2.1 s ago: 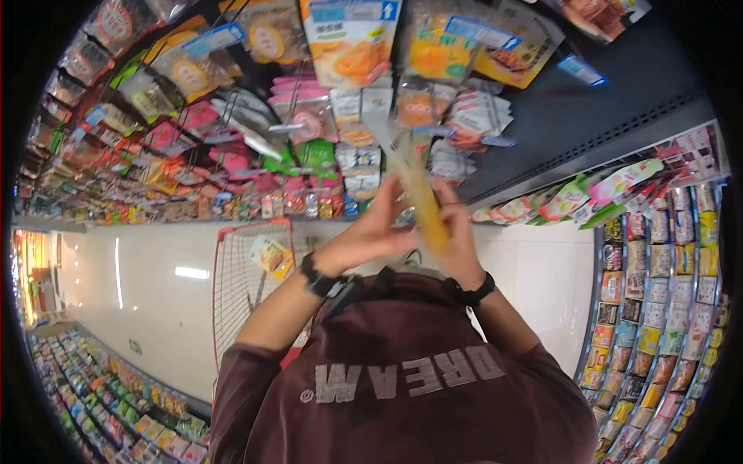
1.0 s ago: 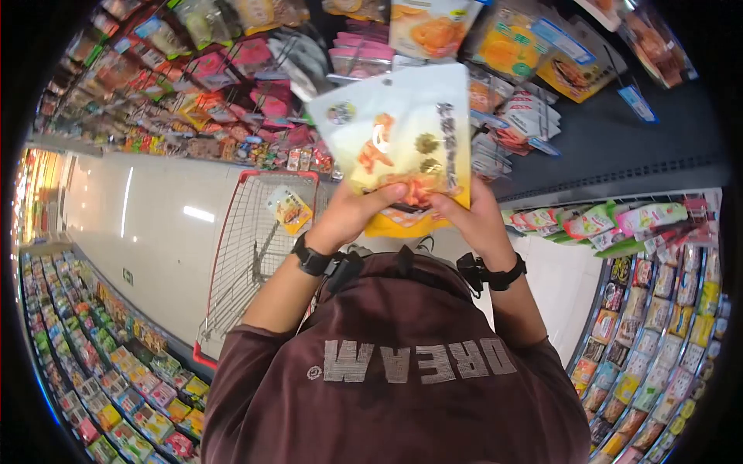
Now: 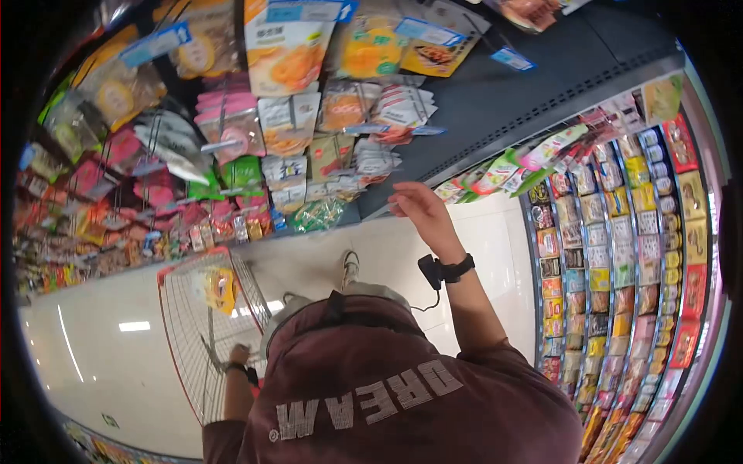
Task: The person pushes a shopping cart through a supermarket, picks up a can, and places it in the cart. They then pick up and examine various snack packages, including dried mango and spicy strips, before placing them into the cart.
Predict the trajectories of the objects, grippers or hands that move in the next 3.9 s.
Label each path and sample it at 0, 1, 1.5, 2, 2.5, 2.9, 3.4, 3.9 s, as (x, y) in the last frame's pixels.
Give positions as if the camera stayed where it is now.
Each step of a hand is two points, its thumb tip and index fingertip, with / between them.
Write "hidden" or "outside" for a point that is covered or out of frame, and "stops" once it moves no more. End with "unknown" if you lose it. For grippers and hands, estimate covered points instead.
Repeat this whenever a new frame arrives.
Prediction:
clear dried mango bag: (371, 49) (364, 62) (366, 159) (401, 199) (324, 196) (272, 185) (284, 223) (200, 279)
left hand: (248, 345)/(246, 348) (256, 338)/(245, 340) (357, 198)/(342, 184) (424, 177)/(412, 171) (369, 192)/(352, 184) (338, 209)/(295, 185) (270, 270)/(267, 252) (204, 306)/(213, 301)
right hand: (403, 198)/(397, 186) (389, 71)/(384, 69) (425, 150)/(409, 149) (453, 161)/(429, 148) (400, 150)/(391, 148) (340, 189)/(316, 170) (293, 246)/(285, 229) (333, 223)/(329, 204)

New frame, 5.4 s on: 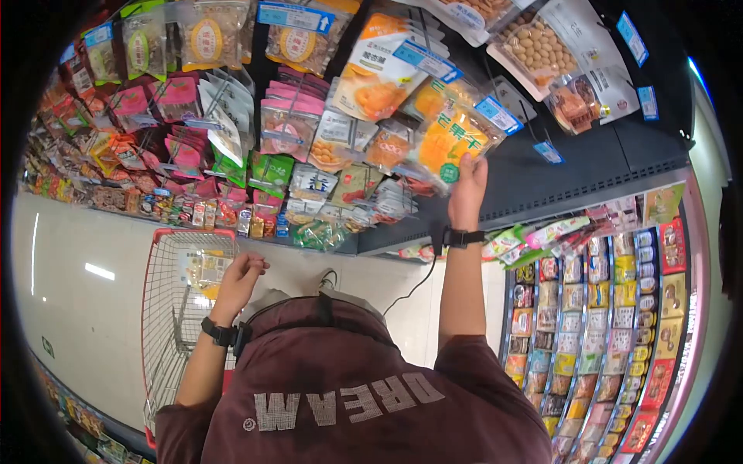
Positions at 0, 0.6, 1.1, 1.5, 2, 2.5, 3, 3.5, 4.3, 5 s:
clear dried mango bag: (455, 142) (358, 220) (383, 229) (355, 254) (342, 267) (236, 258) (188, 255) stops
white and orange dried apricot pouch: (381, 70) (381, 70) (381, 70) (381, 70) (381, 70) (381, 70) (381, 70) (367, 76) (274, 193) (306, 187)
left hand: (259, 263)/(262, 260) (340, 242)/(335, 227) (378, 260)/(381, 262) (371, 265)/(354, 251) (381, 282)/(379, 273) (254, 276)/(252, 270) (212, 284)/(216, 283) (196, 253)/(198, 251) (241, 212)/(256, 186) (259, 224)/(257, 192)
right hand: (469, 154)/(467, 146) (398, 225)/(375, 217) (421, 236)/(408, 222) (415, 241)/(399, 238) (403, 252)/(389, 242) (381, 217)/(379, 198) (400, 123)/(414, 114) (368, 99)/(377, 87) (303, 210)/(292, 204) (290, 212)/(301, 189)

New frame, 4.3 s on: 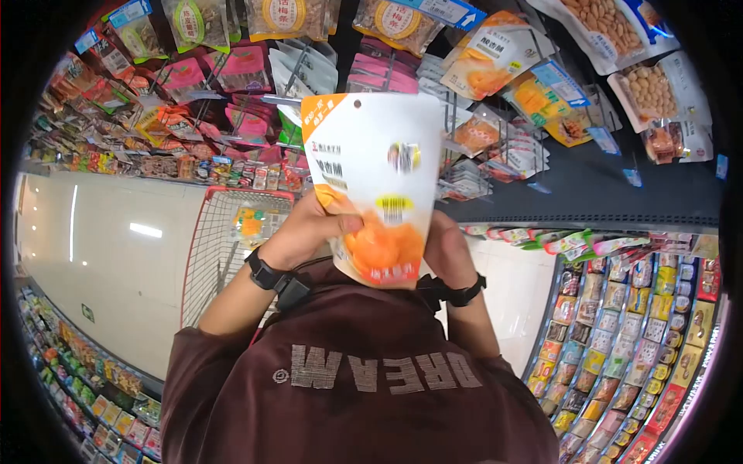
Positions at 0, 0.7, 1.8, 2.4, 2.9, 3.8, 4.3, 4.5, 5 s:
white and orange dried apricot pouch: (374, 188) (398, 173) (328, 196) (245, 219) stops
white and orange dried apricot pouch: (493, 58) (493, 58) (493, 58) (493, 58) (497, 52) (475, 198) (421, 221) (417, 220) (378, 211)
left hand: (361, 227)/(371, 194) (376, 236)/(365, 195) (303, 238)/(310, 224) (296, 246)/(304, 249) (310, 248)/(310, 247) (479, 269)/(465, 233) (474, 273)/(458, 247) (477, 276)/(461, 249) (453, 267)/(427, 238)
right hand: (428, 229)/(412, 218) (407, 223)/(415, 196) (412, 210)/(419, 200) (447, 182)/(457, 170) (483, 81)/(500, 83) (514, 229)/(503, 221) (500, 260)/(488, 223) (500, 261)/(478, 229) (474, 276)/(461, 265)

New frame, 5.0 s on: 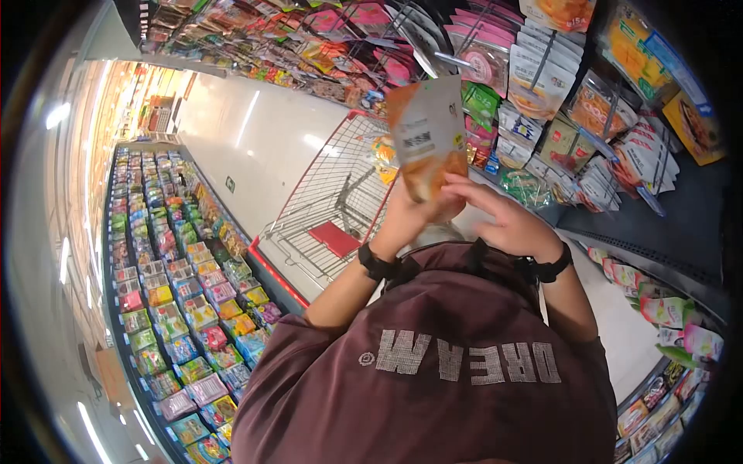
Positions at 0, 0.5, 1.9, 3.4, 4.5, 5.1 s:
white and orange dried apricot pouch: (430, 137) (453, 162) (346, 157) stops
yellow-edged plum strips bag: outside outside outside outside (399, 84) (396, 166)
left hand: (451, 195)/(438, 158) (414, 174)/(426, 164) (349, 162)/(352, 162) (346, 73)/(355, 74) (402, 162)/(386, 108) (397, 208)/(404, 183)
right hand: (475, 219)/(451, 190) (436, 176)/(438, 166) (439, 24)/(451, 15) (403, 10)/(422, 7) (425, 126)/(435, 108) (425, 201)/(423, 184)

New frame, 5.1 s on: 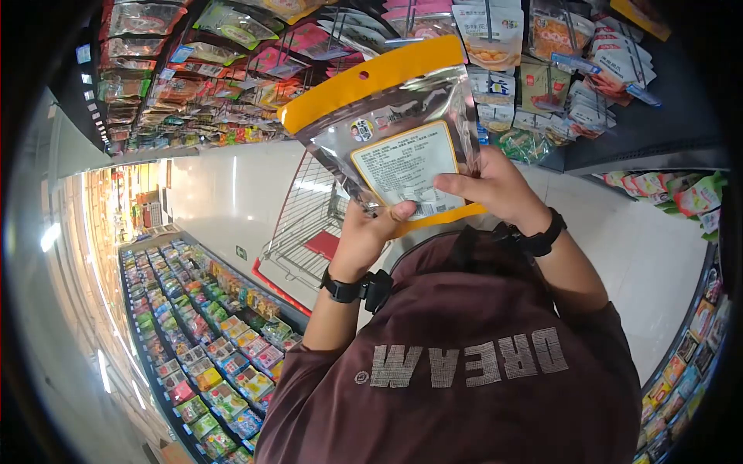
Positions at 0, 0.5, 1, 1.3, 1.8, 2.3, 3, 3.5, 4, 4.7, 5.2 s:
yellow-edged plum strips bag: (392, 145) (382, 165) (408, 186) (334, 189) (331, 166) (323, 171) stops
yellow-edged plum strips bag: outside outside outside outside outside outside (269, 4) (268, 77) (321, 94) (329, 144) (325, 145)
left hand: (411, 202)/(407, 175) (397, 203)/(387, 177) (398, 219)/(401, 199) (338, 199)/(344, 192) (322, 176)/(342, 185) (333, 217)/(342, 223) (294, 179)/(300, 177) (243, 137)/(251, 121) (297, 139)/(289, 111) (325, 181)/(330, 155) (334, 186)/(329, 163)
right hand: (436, 181)/(427, 166) (445, 169)/(433, 142) (433, 191)/(431, 174) (454, 169)/(458, 156) (418, 138)/(430, 127) (335, 63)/(339, 71) (261, 14)/(274, 6) (262, 87)/(272, 74) (300, 131)/(312, 112) (361, 174)/(359, 163) (365, 224)/(348, 187)

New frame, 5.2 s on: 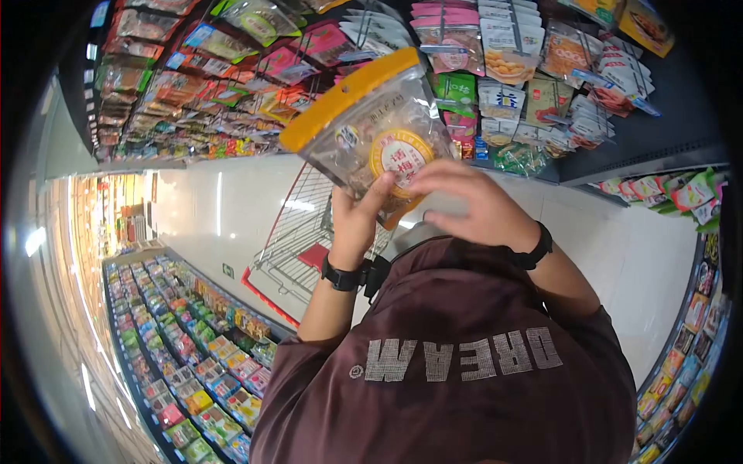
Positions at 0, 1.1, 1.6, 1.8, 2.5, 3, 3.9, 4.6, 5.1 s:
yellow-edged plum strips bag: (377, 139) (326, 203) (320, 202) (320, 202) (320, 202) (320, 202) (320, 202) hidden hidden
green-edged dried fruit bag: (258, 20) (258, 20) (258, 20) (258, 20) (258, 20) (257, 18) (230, 65) (246, 76) (235, 110)
left hand: (394, 181)/(385, 157) (319, 216)/(325, 211) (310, 275)/(303, 267) (309, 286)/(299, 271) (300, 286)/(293, 270) (292, 248)/(290, 246) (232, 94)/(220, 83) (244, 106)/(224, 95) (238, 128)/(241, 115)
right hand: (431, 222)/(416, 180) (548, 304)/(549, 300) (495, 215)/(500, 209) (422, 148)/(426, 140) (285, 50)/(294, 29) (260, 28)/(271, 16) (238, 66)/(242, 50) (253, 89)/(259, 84) (251, 110)/(255, 97)

